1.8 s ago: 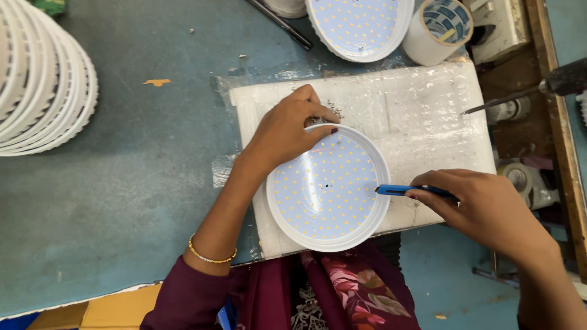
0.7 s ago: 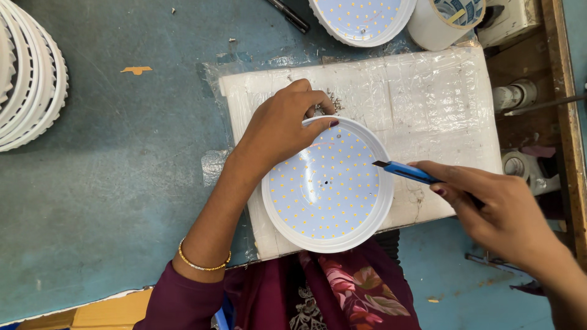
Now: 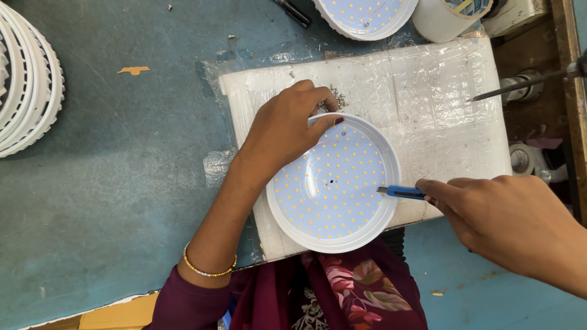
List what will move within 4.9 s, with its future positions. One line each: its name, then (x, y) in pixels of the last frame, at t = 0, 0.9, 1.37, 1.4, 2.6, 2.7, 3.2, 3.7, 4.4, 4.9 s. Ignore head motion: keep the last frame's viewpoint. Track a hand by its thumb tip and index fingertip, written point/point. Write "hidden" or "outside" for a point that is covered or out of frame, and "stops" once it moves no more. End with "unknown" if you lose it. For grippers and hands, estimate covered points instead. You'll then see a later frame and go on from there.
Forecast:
blue utility knife: (413, 193) (412, 198) (413, 196) (415, 195) (423, 198) (424, 198) (423, 200) (417, 199) (427, 186) (430, 194)
round white LED light housing: (333, 183) (334, 183) (335, 183) (334, 183) (335, 193) stops
left hand: (338, 122)/(331, 110) (340, 121)/(331, 110) (339, 121)/(334, 111) (339, 121)/(334, 111) (318, 137)/(303, 132) (318, 137)/(303, 133) (319, 137)/(303, 133) (320, 138)/(301, 135) stops
right hand: (449, 209)/(427, 187) (445, 217)/(431, 194) (443, 208)/(430, 189) (445, 209)/(431, 189) (435, 215)/(437, 198) (438, 217)/(438, 199) (435, 218)/(437, 199) (428, 220)/(426, 199) (434, 196)/(428, 184) (441, 211)/(439, 192)

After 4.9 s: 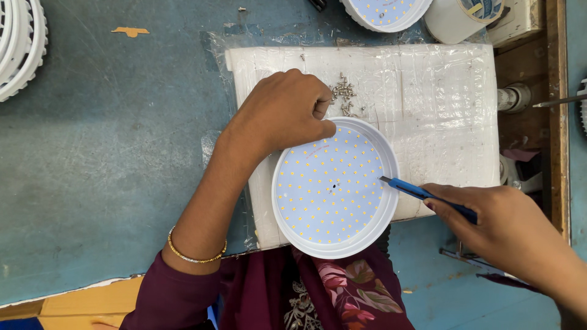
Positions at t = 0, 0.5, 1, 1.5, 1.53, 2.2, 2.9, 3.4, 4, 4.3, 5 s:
blue utility knife: (422, 193) (409, 197) (417, 183) (416, 192) (417, 193) (416, 196) (404, 191) (410, 171) (410, 165) (404, 164) (408, 160)
right hand: (432, 210)/(430, 192) (423, 218)/(420, 197) (426, 195)/(420, 181) (426, 203)/(416, 190) (426, 205)/(419, 191) (421, 210)/(422, 189) (423, 216)/(408, 185) (425, 179)/(413, 166) (427, 168)/(409, 162) (428, 166)/(414, 157) (432, 160)/(411, 156)

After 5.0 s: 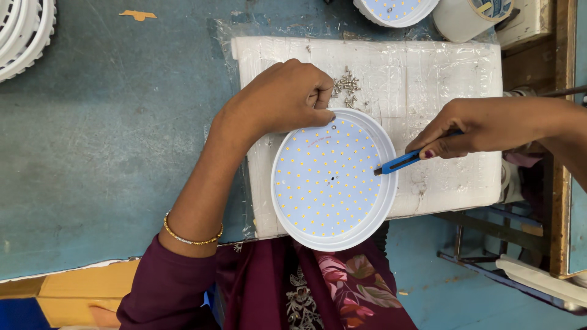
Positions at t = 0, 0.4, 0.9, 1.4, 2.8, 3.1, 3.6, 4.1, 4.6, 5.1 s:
blue utility knife: (409, 159) (414, 169) (413, 186) (446, 168) (443, 131) (439, 134) (448, 151) (450, 159) (420, 194) (397, 186)
left hand: (323, 121)/(308, 113) (324, 121)/(308, 113) (323, 121)/(308, 114) (324, 117)/(311, 103) (361, 152)/(356, 152) (360, 160)/(354, 157) (365, 169)/(364, 161) (369, 145)/(365, 138) (355, 132)/(362, 115) (343, 134)/(366, 118)
right hand: (433, 159)/(412, 155) (431, 175)/(416, 168) (427, 192)/(411, 189) (454, 172)/(436, 174) (442, 148)/(440, 134) (438, 151)/(437, 137) (448, 164)/(443, 151) (451, 170)/(444, 157) (432, 208)/(422, 183) (426, 211)/(409, 180)

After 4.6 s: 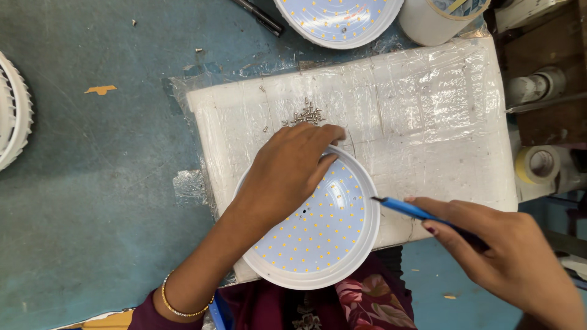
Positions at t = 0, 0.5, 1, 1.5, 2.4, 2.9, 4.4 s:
blue utility knife: (420, 214) (394, 205) (394, 204) (396, 201) (401, 203) stops
left hand: (333, 160)/(337, 141) (322, 162)/(343, 143) (321, 163)/(344, 143) (323, 163)/(344, 145) (320, 164)/(335, 154) (321, 160)/(334, 151) (312, 151)/(326, 134)
right hand: (435, 228)/(422, 200) (427, 234)/(407, 197) (430, 232)/(408, 196) (430, 231)/(413, 195) (412, 212)/(407, 209) (412, 213)/(404, 208) (415, 211)/(407, 224)

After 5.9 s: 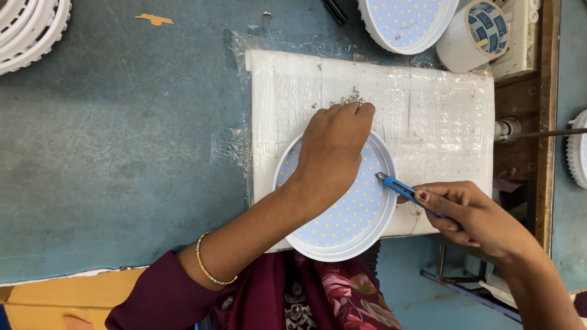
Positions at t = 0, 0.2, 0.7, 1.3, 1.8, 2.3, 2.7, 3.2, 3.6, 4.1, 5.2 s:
blue utility knife: (413, 195) (412, 195) (417, 191) (435, 182) (470, 144) (486, 146) (484, 144) (478, 144) (452, 143) (433, 93) outside
left hand: (348, 139)/(363, 126) (351, 143)/(364, 126) (362, 150)/(380, 134) (377, 168)/(375, 168) (367, 170)/(360, 171) (360, 171)/(351, 170) (355, 154)/(355, 150) (361, 142)/(362, 138) (289, 62)/(290, 64) (261, 34)/(249, 27) (263, 38)/(246, 23)
right hand: (422, 193)/(408, 201) (423, 193)/(409, 201) (430, 193)/(416, 199) (446, 196)/(430, 188) (459, 145)/(438, 139) (469, 143)/(444, 135) (467, 141)/(442, 133) (461, 141)/(438, 134) (438, 143)/(421, 133) (421, 98)/(400, 91) (404, 133)/(408, 110)

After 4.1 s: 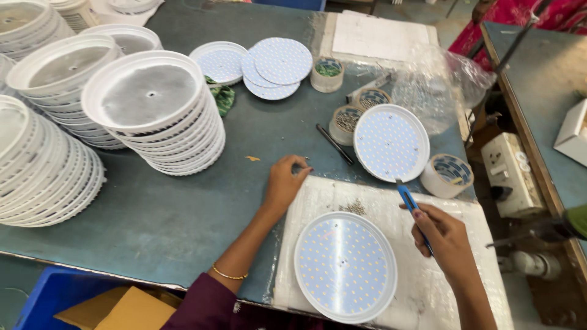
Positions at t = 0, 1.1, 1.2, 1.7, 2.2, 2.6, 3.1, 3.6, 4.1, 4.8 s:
blue utility knife: (412, 206) (295, 118) stops
round white LED light housing: (346, 267) (346, 267) (346, 267) (338, 283) stops
green electric screwdriver: (567, 226) (567, 226) (567, 226) (567, 226) (567, 226) (567, 226) (567, 226) (567, 226) outside (577, 261)
left hand: (307, 170)/(301, 166) (304, 170)/(296, 162) (305, 203)/(299, 181) (360, 326)/(354, 248) outside/(352, 253) (357, 328)/(354, 250) (357, 328)/(354, 250) (353, 328)/(351, 251) (374, 292)/(367, 246) (410, 313)/(414, 303)
right hand: (416, 214)/(402, 209) (410, 242)/(412, 224) (405, 263)/(406, 247) (384, 281)/(380, 265) (382, 267)/(379, 258) (366, 234)/(363, 225) (378, 232)/(380, 227) (431, 259)/(435, 245) outside outside

